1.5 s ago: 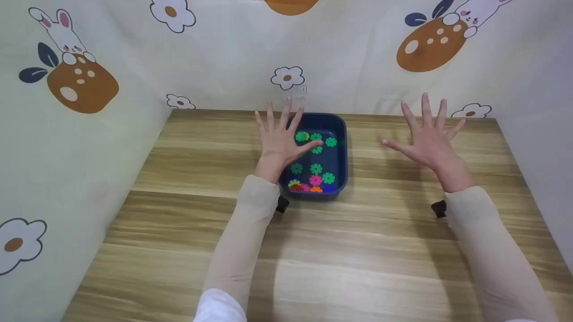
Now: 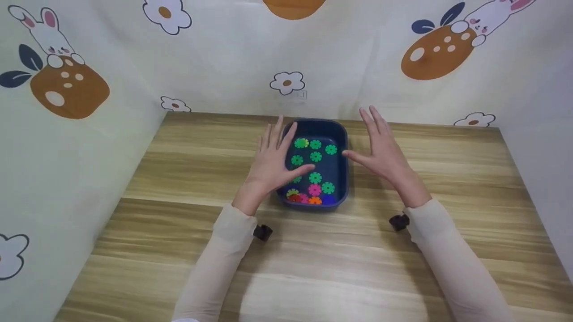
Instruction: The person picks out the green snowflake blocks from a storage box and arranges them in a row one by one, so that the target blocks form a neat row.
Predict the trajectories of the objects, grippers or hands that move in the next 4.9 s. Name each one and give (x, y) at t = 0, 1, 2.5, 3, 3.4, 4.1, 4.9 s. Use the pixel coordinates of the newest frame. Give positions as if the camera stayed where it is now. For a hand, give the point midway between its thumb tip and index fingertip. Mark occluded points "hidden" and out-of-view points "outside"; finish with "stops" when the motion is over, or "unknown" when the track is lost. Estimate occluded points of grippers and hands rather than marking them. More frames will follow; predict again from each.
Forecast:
green snowflake block: (296, 179) (296, 179) (293, 179) (291, 178) (293, 175) (300, 164) (318, 143)
left hand: (301, 147) (287, 179) stops
right hand: (347, 134) (297, 155) (292, 178) (289, 174) (292, 171) (298, 162) (319, 139)

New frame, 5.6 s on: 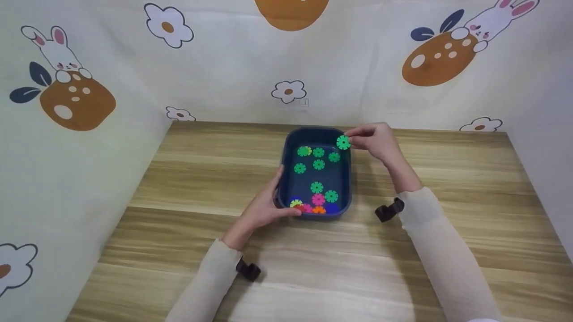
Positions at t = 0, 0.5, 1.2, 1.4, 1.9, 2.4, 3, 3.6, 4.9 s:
green snowflake block: (343, 142) (357, 140) (365, 149) (366, 152) (364, 159) stops
right hand: (344, 139) (360, 139) (369, 147) (369, 150) (366, 157) (368, 159) (371, 151) (362, 143) (312, 149)

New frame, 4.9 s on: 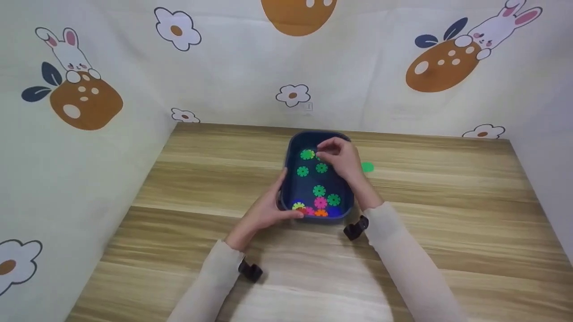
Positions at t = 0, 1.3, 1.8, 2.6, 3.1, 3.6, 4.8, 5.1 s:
green snowflake block: (303, 171) (303, 185) (304, 183) (303, 179) (306, 171) (314, 162) (354, 142) (366, 142)
right hand: (315, 152) (301, 186) (300, 183) (300, 178) (304, 170) (311, 160) (354, 141) (366, 141)

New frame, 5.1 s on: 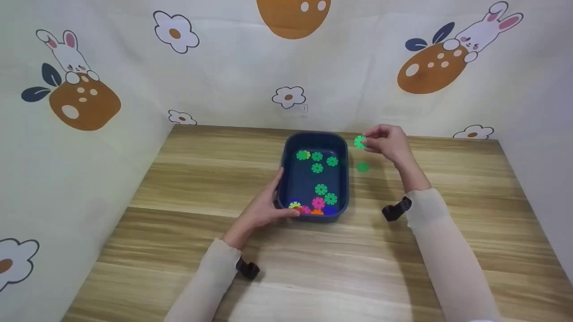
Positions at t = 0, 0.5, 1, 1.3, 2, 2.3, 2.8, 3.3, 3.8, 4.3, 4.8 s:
green snowflake block: (360, 142) (370, 147) (376, 155) (375, 159) (374, 166) stops
right hand: (360, 141) (370, 146) (376, 155) (376, 158) (374, 165) (373, 164) (376, 164) (378, 163) (377, 160) (372, 156) (365, 154)

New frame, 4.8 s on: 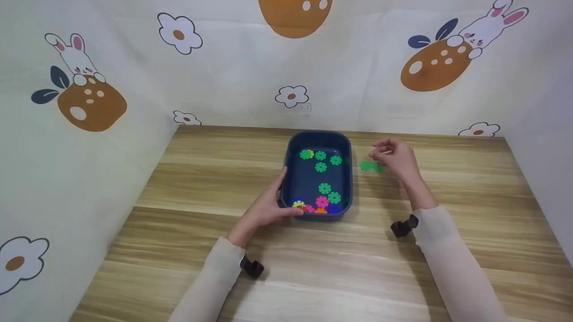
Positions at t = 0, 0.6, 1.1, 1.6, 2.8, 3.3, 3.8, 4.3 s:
green snowflake block: (324, 188) (324, 188) (324, 188) (324, 188) (310, 193) (308, 192) (306, 188) (306, 180)
right hand: (368, 152) (353, 154) (336, 159) (315, 170) (307, 196) (303, 192) (302, 187) (303, 179)

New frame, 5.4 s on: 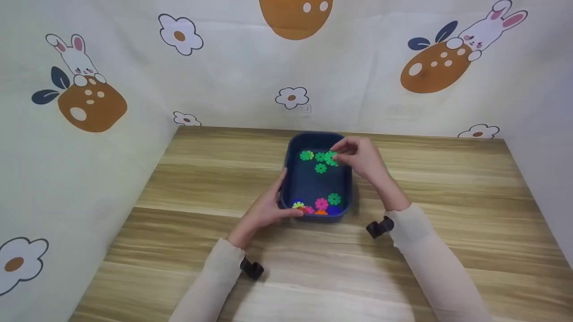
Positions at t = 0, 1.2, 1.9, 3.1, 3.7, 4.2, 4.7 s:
green snowflake block: (330, 157) (380, 151) (390, 165) stops
green snowflake block: (321, 168) (321, 168) (321, 168) (321, 168) (321, 168) (321, 168) (315, 183)
right hand: (330, 156) (381, 149) (391, 165) (391, 167) (350, 153) (313, 162) (308, 185)

